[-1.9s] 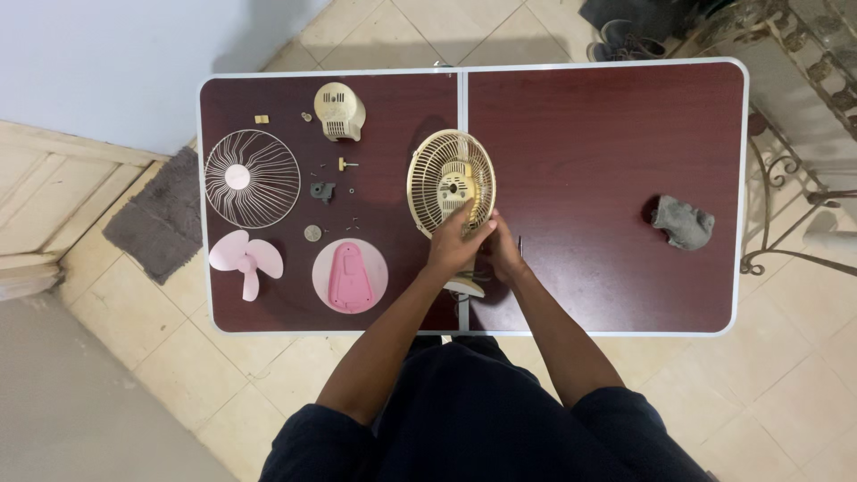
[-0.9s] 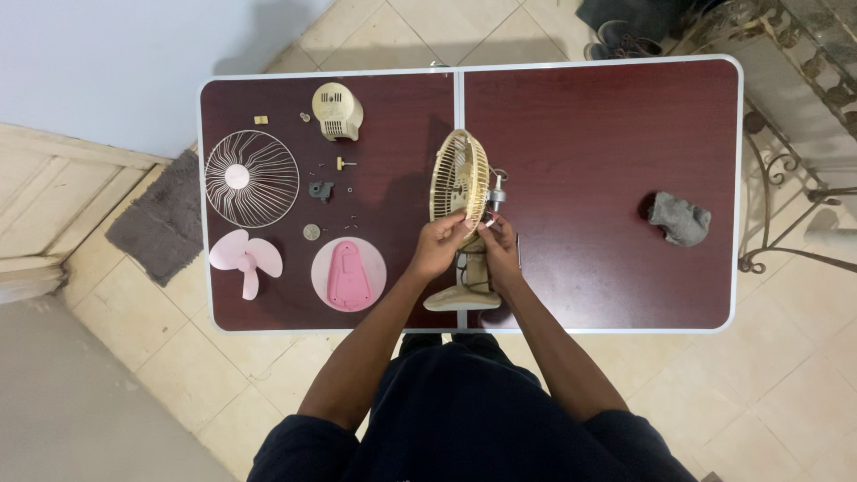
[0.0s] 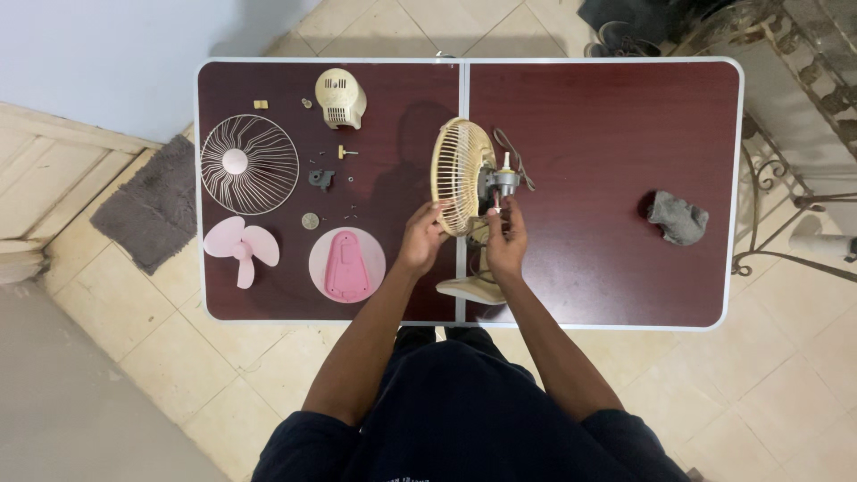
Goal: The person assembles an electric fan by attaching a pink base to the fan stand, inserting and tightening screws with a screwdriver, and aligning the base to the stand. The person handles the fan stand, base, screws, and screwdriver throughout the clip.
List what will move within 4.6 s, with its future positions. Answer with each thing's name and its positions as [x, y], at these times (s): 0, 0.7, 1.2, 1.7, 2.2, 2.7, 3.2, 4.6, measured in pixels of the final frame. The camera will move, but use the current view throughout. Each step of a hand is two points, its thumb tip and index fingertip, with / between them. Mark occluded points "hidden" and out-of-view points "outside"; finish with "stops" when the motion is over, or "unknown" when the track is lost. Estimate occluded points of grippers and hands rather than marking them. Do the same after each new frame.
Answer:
cream fan stand with motor and rear grille: [475, 201] [455, 197] [458, 203] [454, 197] [457, 190] [457, 186] [455, 185] [450, 197]
left hand: [435, 205]/[451, 201] [416, 208]/[421, 201] [427, 210]/[408, 192] [436, 206]/[412, 182] [435, 198]/[411, 174] [440, 224]/[420, 195] [472, 269]/[457, 246] [443, 285]/[428, 257]
right hand: [490, 211]/[503, 194] [449, 217]/[457, 199] [492, 205]/[501, 197] [490, 197]/[503, 185] [482, 192]/[507, 170] [495, 203]/[504, 187] [483, 247]/[475, 245] [472, 265]/[468, 259]

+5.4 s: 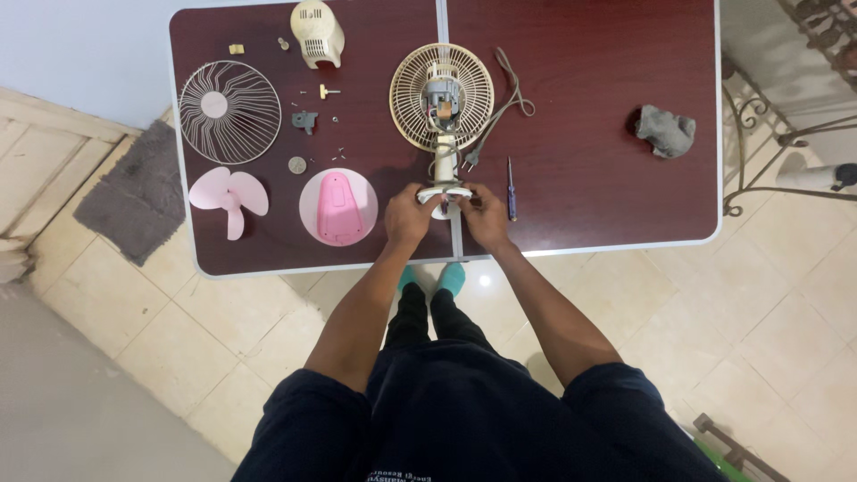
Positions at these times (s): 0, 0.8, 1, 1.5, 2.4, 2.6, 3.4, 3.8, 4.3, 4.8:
left hand: [445, 197]/[426, 193] [441, 198]/[427, 196] [445, 211]/[426, 193] [443, 211]/[428, 195] [423, 233]/[402, 204] [410, 236]/[389, 207] [294, 242]/[278, 215] [293, 236]/[279, 208] [309, 237]/[297, 207] [292, 235]/[282, 208]
right hand: [459, 197]/[463, 185] [454, 197]/[468, 192] [459, 207]/[464, 197] [461, 204]/[465, 196] [472, 229]/[489, 196] [463, 235]/[478, 201] [350, 233]/[361, 202] [333, 223]/[341, 191] [340, 223]/[345, 194] [346, 217]/[343, 192]

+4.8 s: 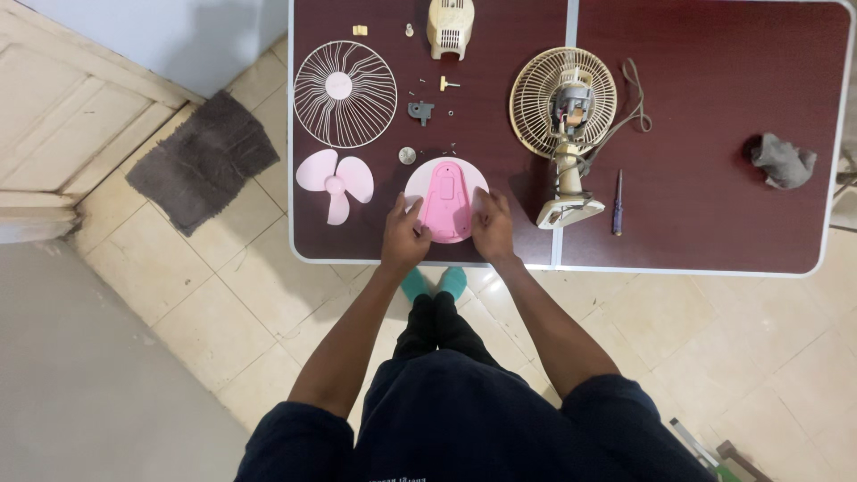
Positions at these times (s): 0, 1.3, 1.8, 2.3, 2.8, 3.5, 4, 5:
round pink fan base: [446, 199] [464, 221] [523, 238] [562, 257] [565, 230] [562, 228] stops
left hand: [425, 228]/[420, 199] [431, 239]/[425, 211] [503, 251]/[500, 230] [554, 261]/[552, 254] [561, 231]/[559, 226] [552, 223]/[552, 213] [571, 227]/[570, 202] [573, 225]/[568, 208]
right hand: [478, 216]/[479, 191] [510, 232]/[509, 226] [572, 251]/[575, 240] [604, 272]/[610, 255] [607, 239]/[613, 227] [605, 234]/[614, 213] [602, 227]/[604, 211] [598, 227]/[600, 209]

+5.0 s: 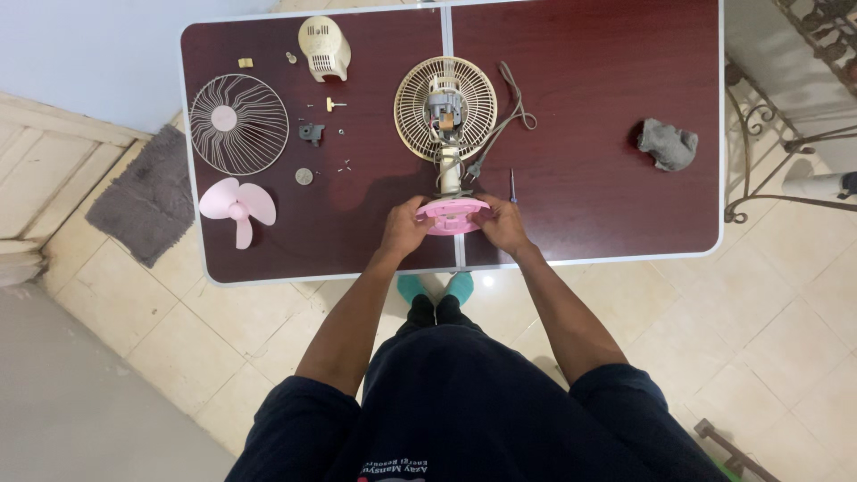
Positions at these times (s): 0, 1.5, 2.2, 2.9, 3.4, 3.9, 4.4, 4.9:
round pink fan base: [453, 216] [450, 217] [446, 217] [443, 219] [436, 223] stops
left hand: [435, 219]/[430, 203] [433, 221]/[428, 205] [422, 228]/[415, 204] [420, 229]/[404, 199] [370, 247]/[361, 228] [311, 214]/[308, 204] [314, 187]/[313, 179] [322, 175]/[323, 174]
right hand: [470, 218]/[471, 200] [465, 220]/[465, 203] [466, 226]/[476, 200] [473, 226]/[488, 195] [438, 252]/[440, 245] [338, 216]/[339, 209] [336, 184]/[338, 180] [333, 180]/[334, 175]

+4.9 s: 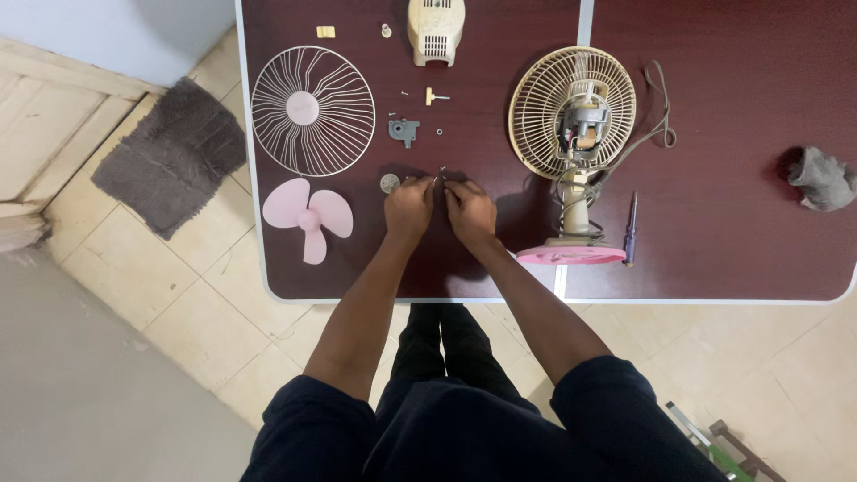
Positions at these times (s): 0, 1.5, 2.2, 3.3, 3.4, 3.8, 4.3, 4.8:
round pink fan base: [570, 254] [570, 254] [570, 254] [570, 254] [570, 254] [570, 254] [564, 243] [550, 232]
small metal screw: [435, 179] [453, 233] [557, 260] [603, 256] [604, 255] [604, 254] [620, 250] [627, 247]
left hand: [433, 183]/[431, 180] [450, 247]/[452, 237] [571, 289]/[574, 279] [627, 289]/[628, 278] [629, 291]/[632, 277] [622, 288]/[624, 274] [562, 269]/[554, 230] [550, 248]/[544, 226]
right hand: [448, 192]/[447, 183] [462, 249]/[460, 239] [587, 295]/[584, 285] [656, 314]/[653, 304] [652, 312]/[654, 303] [650, 307]/[649, 297] [656, 291]/[656, 281] [664, 281]/[663, 278]

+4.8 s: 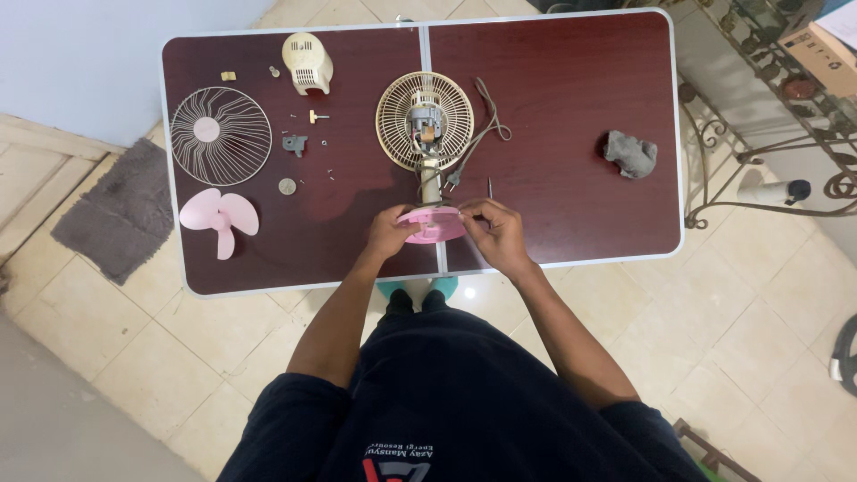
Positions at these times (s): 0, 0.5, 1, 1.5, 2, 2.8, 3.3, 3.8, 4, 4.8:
round pink fan base: [434, 225] [438, 214] [437, 206] [437, 204] [441, 202] stops
small metal screw: [459, 210] [473, 198] [477, 188] [450, 183] [426, 175] hidden hidden hidden hidden hidden
left hand: [419, 228]/[415, 213] [426, 212]/[419, 199] [426, 200]/[418, 188] [427, 197]/[421, 186] [424, 195]/[423, 184] [427, 200]/[426, 186] [423, 204]/[425, 192] stops
right hand: [462, 218]/[462, 215] [472, 202]/[473, 193] [479, 192]/[476, 181] [452, 181]/[450, 177] [430, 182]/[426, 173] stops

